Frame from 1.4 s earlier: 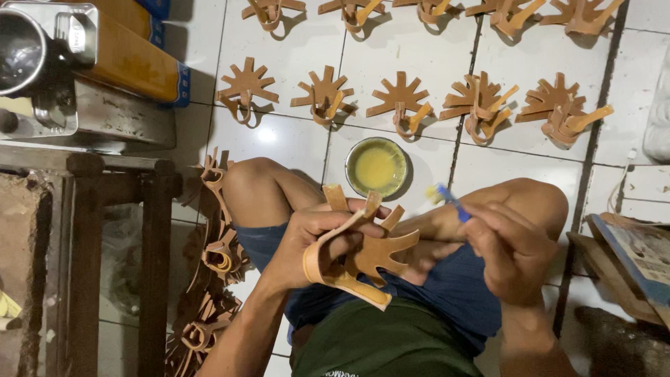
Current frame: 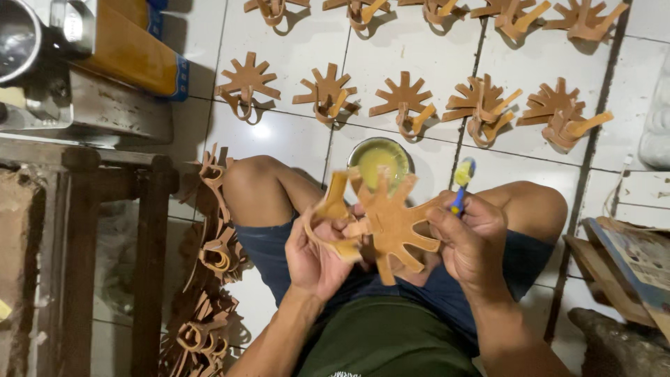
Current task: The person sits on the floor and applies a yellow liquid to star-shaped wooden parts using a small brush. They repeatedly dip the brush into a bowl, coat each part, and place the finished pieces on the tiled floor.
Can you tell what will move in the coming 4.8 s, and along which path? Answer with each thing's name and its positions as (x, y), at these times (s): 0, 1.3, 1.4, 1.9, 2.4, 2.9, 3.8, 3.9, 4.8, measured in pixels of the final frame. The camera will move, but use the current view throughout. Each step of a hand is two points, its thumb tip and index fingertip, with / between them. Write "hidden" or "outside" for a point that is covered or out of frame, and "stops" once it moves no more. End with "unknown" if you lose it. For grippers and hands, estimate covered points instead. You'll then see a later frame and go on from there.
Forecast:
blue toothbrush: (460, 195) (462, 210) (439, 220) (447, 211) (431, 199) (432, 205) (456, 217) (440, 226) (430, 192)
tan star-shaped piece with loop strap: (377, 225) (353, 246) (353, 248) (356, 250) (351, 248) (355, 236) (349, 225) (352, 224) (342, 220)
left hand: (310, 212)/(345, 202) (367, 241)/(380, 211) (364, 244)/(381, 211) (367, 246)/(381, 214) (362, 242)/(379, 208) (359, 221)/(367, 185) (336, 203)/(350, 174) (339, 205)/(351, 178) (329, 207)/(342, 175)
right hand: (436, 213)/(438, 213) (483, 225)/(474, 208) (454, 229)/(442, 210) (460, 220)/(449, 205) (452, 215)/(442, 198) (449, 225)/(441, 209) (472, 231)/(463, 218) (456, 236)/(446, 223) (451, 214)/(440, 201)

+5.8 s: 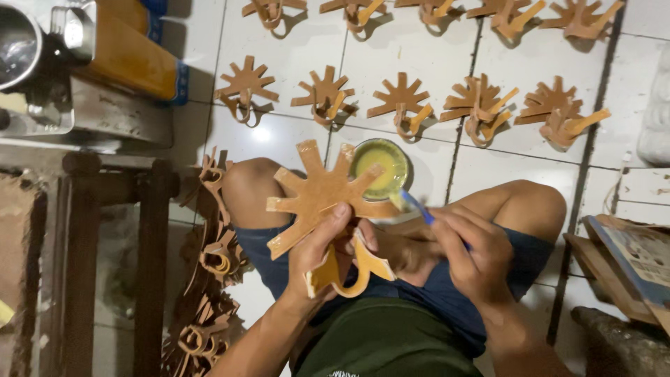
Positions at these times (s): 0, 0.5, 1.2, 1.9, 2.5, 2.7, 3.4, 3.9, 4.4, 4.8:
blue toothbrush: (424, 213) (390, 174) (431, 218) (475, 174) (404, 244) (445, 168) (404, 101) (410, 102) (416, 156) (415, 167)
tan star-shaped piece with loop strap: (333, 212) (294, 217) (327, 208) (318, 196) (375, 189) (416, 123) (402, 96) stops
left hand: (338, 207)/(364, 229) (318, 226)/(326, 211) (374, 212)/(358, 182) (352, 200)/(351, 185) (367, 191)/(392, 193) (383, 220)/(393, 200) (368, 240)/(378, 227) (369, 240)/(377, 226) (186, 283)/(188, 275) (207, 327)/(206, 314)
right hand: (443, 221)/(440, 210) (400, 183)/(399, 177) (452, 231)/(446, 213) (469, 199)/(464, 184) (392, 241)/(390, 231) (418, 184)/(430, 162) (388, 103)/(394, 109) (396, 103)/(399, 109) (399, 161)/(396, 158) (401, 175)/(396, 171)

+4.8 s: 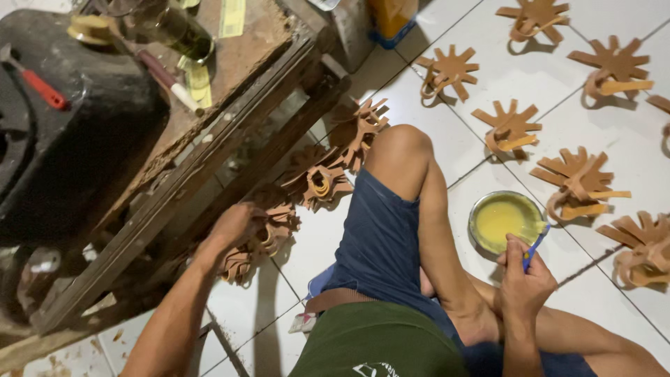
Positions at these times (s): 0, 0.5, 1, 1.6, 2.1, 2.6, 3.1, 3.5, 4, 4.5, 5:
blue toothbrush: (534, 247) (475, 252) (553, 273) (599, 312) (621, 318) (505, 234) (641, 305) outside (569, 279) (568, 290) (611, 299)
tan star-shaped piece with loop strap: (270, 225) (405, 229) (491, 270) (495, 271) (540, 275) (449, 215) (453, 214) (498, 266) (474, 275) (472, 278) (490, 267)
left hand: (268, 220)/(274, 211) (398, 205)/(407, 190) (491, 266)/(497, 247) (504, 274)/(497, 267) (470, 245)/(489, 232) (426, 205)/(436, 198) (436, 199)/(445, 184) (544, 232)/(557, 224) (511, 234)/(524, 229) (509, 237)/(521, 231) (475, 262)/(504, 251)
right hand: (514, 243)/(511, 236) (452, 250)/(450, 229) (515, 264)/(504, 254) (565, 295)/(546, 275) (548, 294)/(556, 321) (510, 238)/(509, 228) (425, 255)/(424, 244) (649, 306)/(663, 290) (572, 300)/(588, 280) (572, 302)/(582, 280) (606, 325)/(617, 302)

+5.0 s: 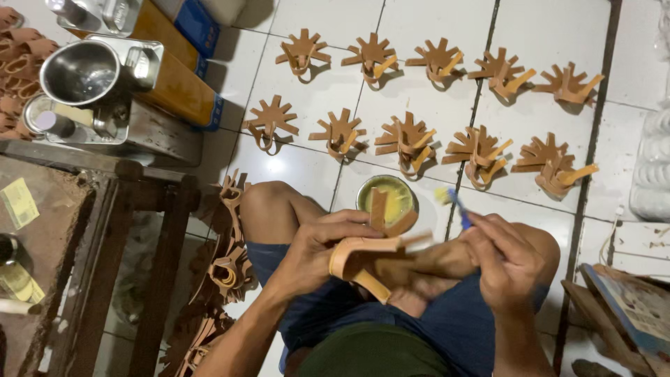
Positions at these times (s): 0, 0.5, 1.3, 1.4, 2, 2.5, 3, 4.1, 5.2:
blue toothbrush: (462, 213) (427, 235) (451, 229) (449, 232) (436, 222) (448, 243) (429, 231) (427, 225) (424, 243)
tan star-shaped piece with loop strap: (375, 251) (373, 272) (373, 259) (372, 258) (375, 262) (367, 257) (370, 257) (367, 282) (356, 272)
left hand: (367, 254)/(378, 232) (367, 262)/(384, 239) (370, 268)/(382, 241) (368, 263)/(380, 234) (365, 262)/(377, 240) (359, 248)/(377, 233) (349, 256)/(368, 225) (373, 279)/(385, 260) (360, 269)/(380, 239)
right hand: (472, 232)/(465, 212) (444, 241)/(435, 226) (465, 235)/(458, 222) (462, 244)/(457, 225) (453, 236)/(444, 221) (461, 255)/(454, 238) (450, 249)/(445, 232) (441, 236)/(436, 218) (443, 250)/(431, 237)

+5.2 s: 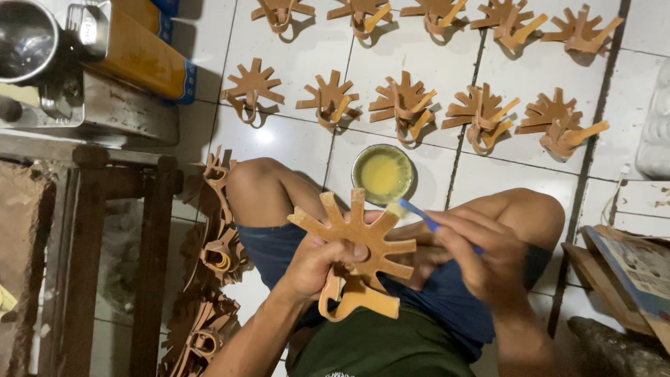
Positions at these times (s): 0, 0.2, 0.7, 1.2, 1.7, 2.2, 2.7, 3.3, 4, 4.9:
blue toothbrush: (427, 220) (410, 185) (419, 187) (452, 208) (453, 180) (429, 203) (433, 212) (436, 197) (449, 186) (420, 215)
tan star-shaped piece with loop strap: (356, 253) (350, 249) (333, 232) (357, 222) (349, 222) (350, 212) (349, 216) (342, 198) (328, 198) (311, 206)
left hand: (359, 251)/(379, 217) (353, 244)/(371, 212) (338, 233)/(340, 226) (362, 213)/(367, 178) (349, 214)/(360, 182) (344, 204)/(353, 186) (342, 209)/(354, 194) (352, 195)/(376, 203) (342, 203)/(358, 200) (356, 211)/(350, 202)
right hand: (447, 227)/(435, 213) (420, 197)/(415, 183) (434, 202)/(431, 187) (465, 224)/(462, 209) (471, 198)/(463, 184) (447, 222)/(440, 205) (448, 226)/(443, 207) (451, 216)/(446, 199) (462, 203)/(456, 184) (441, 230)/(431, 217)

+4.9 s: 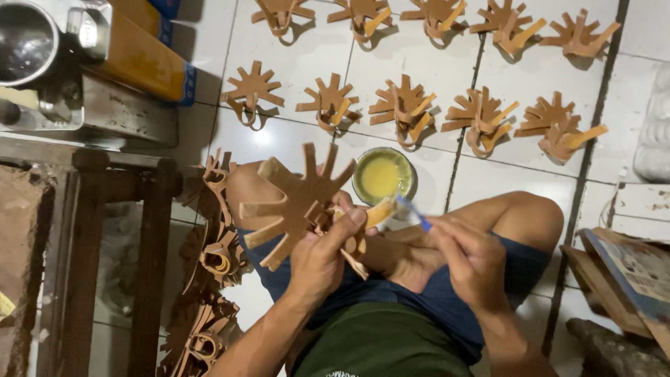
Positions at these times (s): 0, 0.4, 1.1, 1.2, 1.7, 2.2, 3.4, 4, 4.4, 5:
blue toothbrush: (420, 218) (406, 250) (348, 80) (338, 81) (321, 106) (388, 139) (357, 227) (398, 199) (371, 228) (321, 228)
tan star-shaped piece with loop strap: (312, 209) (332, 188) (344, 70) (335, 79) (325, 94) stops
tan star-shaped piece with loop strap: hidden hidden hidden hidden hidden (199, 338) (299, 260) (353, 241) (357, 229) (324, 236)
left hand: (357, 215)/(351, 205) (339, 188)/(361, 187) (367, 192)/(377, 172) (368, 189)/(379, 170) (373, 191)/(384, 174) (312, 209)/(323, 192) (282, 242)/(288, 234) (334, 231)/(343, 233) (338, 217)/(351, 216) (309, 222)/(321, 226)
right hand: (442, 233)/(431, 220) (398, 245)/(394, 222) (333, 83)/(341, 85) (322, 83)/(330, 83) (309, 112)/(317, 115) (372, 146)/(369, 140) (345, 238)/(333, 223) (376, 217)/(369, 212) (370, 225)/(364, 201) (318, 238)/(320, 225)

